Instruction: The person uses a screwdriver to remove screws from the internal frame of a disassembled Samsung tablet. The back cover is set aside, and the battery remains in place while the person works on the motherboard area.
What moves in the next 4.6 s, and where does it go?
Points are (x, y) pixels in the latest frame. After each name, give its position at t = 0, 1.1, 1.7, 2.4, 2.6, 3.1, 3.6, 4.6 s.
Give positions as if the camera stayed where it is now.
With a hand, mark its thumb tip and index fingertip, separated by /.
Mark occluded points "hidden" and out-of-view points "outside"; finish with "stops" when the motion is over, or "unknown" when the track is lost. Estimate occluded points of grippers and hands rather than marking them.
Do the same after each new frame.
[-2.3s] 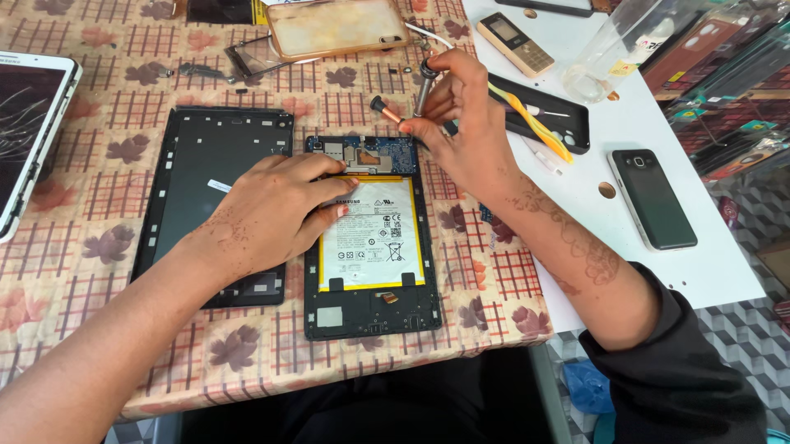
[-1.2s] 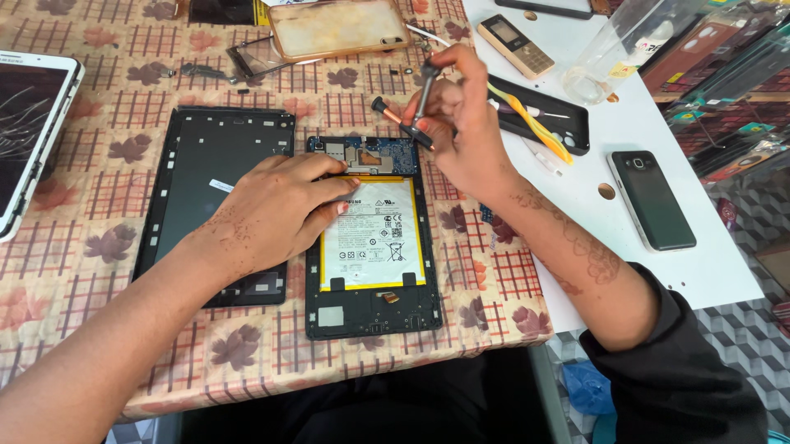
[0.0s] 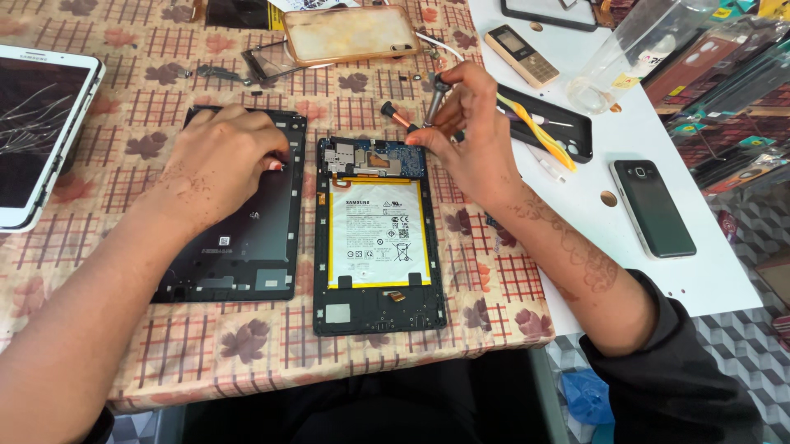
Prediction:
silver precision screwdriver: (432, 111) (430, 104) (425, 105) (394, 152) (397, 158) (387, 169) (410, 135) (434, 112)
left hand: (261, 162)/(279, 157) (365, 237)/(360, 227) (360, 212)/(356, 201) (340, 202)/(344, 173) stops
right hand: (410, 133)/(452, 74) (438, 121)/(446, 68) (419, 126)/(440, 67) (387, 180)/(424, 109) (387, 190)/(420, 120) (382, 199)/(404, 125) (400, 159)/(435, 84) (428, 128)/(463, 64)

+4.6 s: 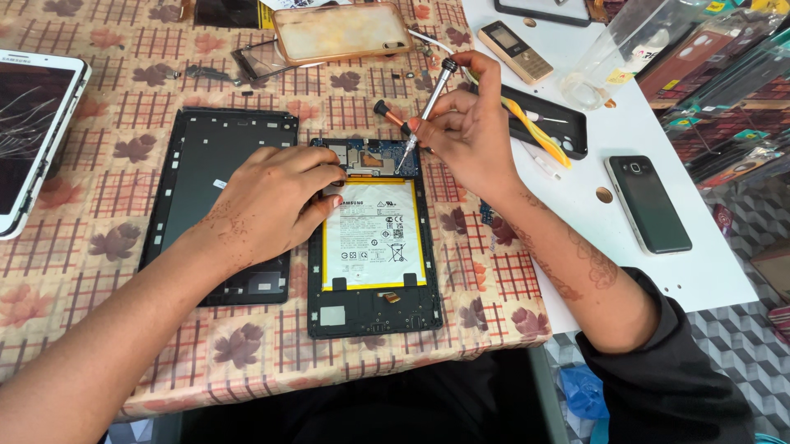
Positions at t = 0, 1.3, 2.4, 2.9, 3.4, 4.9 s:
silver precision screwdriver: (427, 110) (430, 114) (431, 114) (431, 115) (431, 115) (412, 124)
right hand: (422, 126)/(456, 61) (421, 119)/(460, 68) (423, 122)/(459, 70) (422, 123)/(459, 71) (424, 123)/(460, 69) (403, 146)/(431, 90)

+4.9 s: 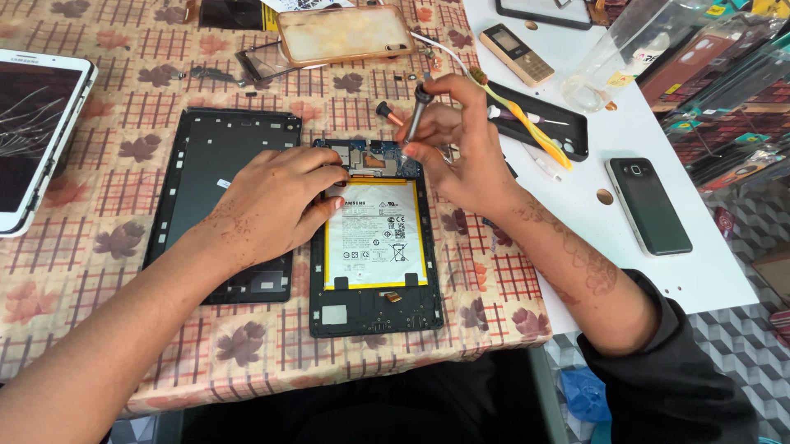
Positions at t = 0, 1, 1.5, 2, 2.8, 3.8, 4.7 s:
left hand: (336, 207)/(339, 178) (337, 207)/(333, 184) (335, 206)/(330, 189) (336, 207)/(322, 181) (334, 209)/(328, 195) (240, 159)/(280, 157) (270, 168)/(272, 158)

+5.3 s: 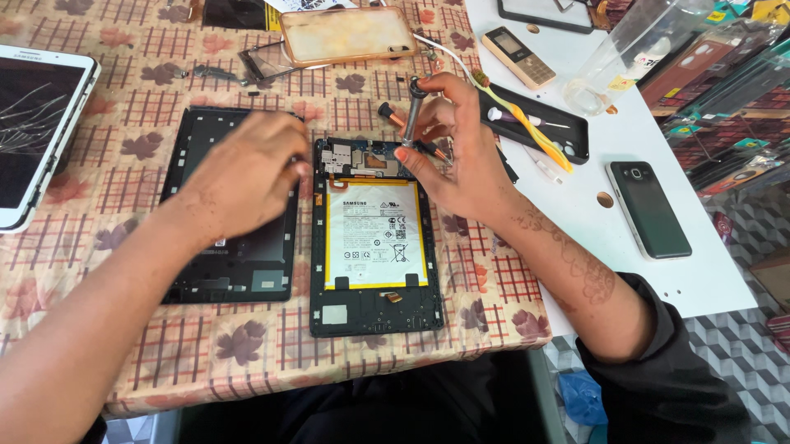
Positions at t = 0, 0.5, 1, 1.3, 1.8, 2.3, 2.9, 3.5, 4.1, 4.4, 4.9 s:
silver precision screwdriver: (411, 121) (413, 125) (384, 173) (382, 173) (380, 173) (381, 171) (381, 174) (388, 173) (379, 175) (380, 174) (427, 103)
left hand: (300, 168)/(304, 160) (346, 217)/(342, 201) (331, 198)/(339, 184) (330, 197)/(338, 183) (335, 211)/(341, 185) (340, 224)/(350, 209) (345, 226)/(348, 212) (341, 221)/(348, 210) (340, 222)/(348, 214) (340, 223)/(346, 213) (332, 198)/(336, 178)
right hand: (402, 150)/(432, 86) (401, 148)/(434, 92) (373, 200)/(407, 148) (374, 200)/(404, 148) (372, 198)/(401, 150) (373, 194)/(402, 143) (369, 196)/(400, 148) (376, 194)/(410, 148) (372, 195)/(404, 149) (372, 194)/(405, 144) (414, 119)/(461, 72)

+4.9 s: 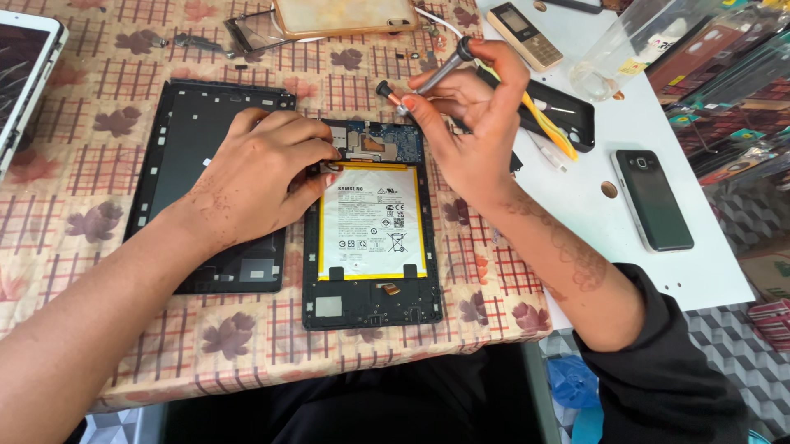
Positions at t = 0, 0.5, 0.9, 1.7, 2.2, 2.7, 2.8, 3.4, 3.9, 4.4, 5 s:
silver precision screwdriver: (432, 81) (409, 97) (407, 97) (413, 90) (412, 91) (411, 91) (411, 91) (380, 69) (362, 80) (370, 76) (367, 84)
right hand: (416, 99)/(472, 48) (397, 113)/(442, 78) (398, 111)/(443, 76) (400, 107)/(448, 65) (400, 106)/(446, 65) (399, 107)/(446, 65) (399, 108)/(445, 66) (380, 86)/(404, 38) (346, 104)/(368, 37) (357, 112)/(389, 39) (359, 106)/(377, 37)

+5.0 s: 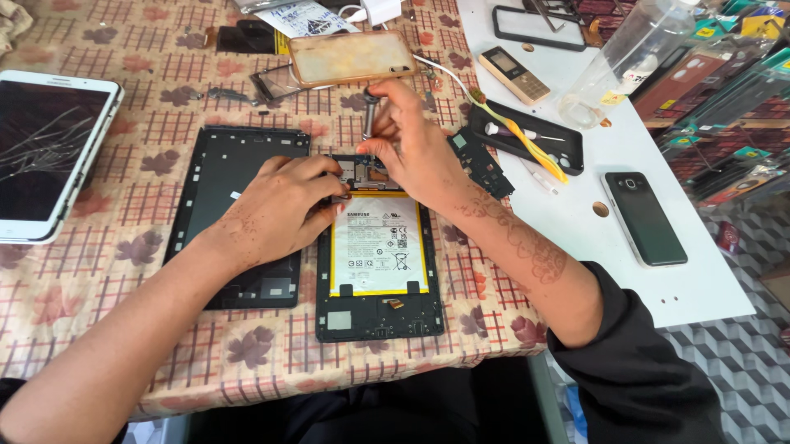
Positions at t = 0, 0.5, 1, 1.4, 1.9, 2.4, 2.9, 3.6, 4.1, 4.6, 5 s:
silver precision screwdriver: (369, 122) (383, 116) (384, 118) (388, 113) (387, 117) (381, 120) (383, 119) (383, 119) (384, 117) (377, 118) (363, 125)
left hand: (337, 213)/(341, 198) (337, 214)/(340, 198) (339, 211)/(342, 192) (338, 212)/(344, 192) (300, 162)/(288, 128) outside outside outside outside outside (325, 193)/(327, 170)
right hand: (363, 141)/(375, 84) (371, 136)/(398, 81) (376, 139)/(399, 88) (379, 132)/(406, 80) (386, 131)/(403, 80) (381, 130)/(398, 78) (384, 129)/(400, 78) (384, 129)/(402, 77) (383, 130)/(402, 78) (373, 130)/(388, 82) (357, 145)/(369, 92)

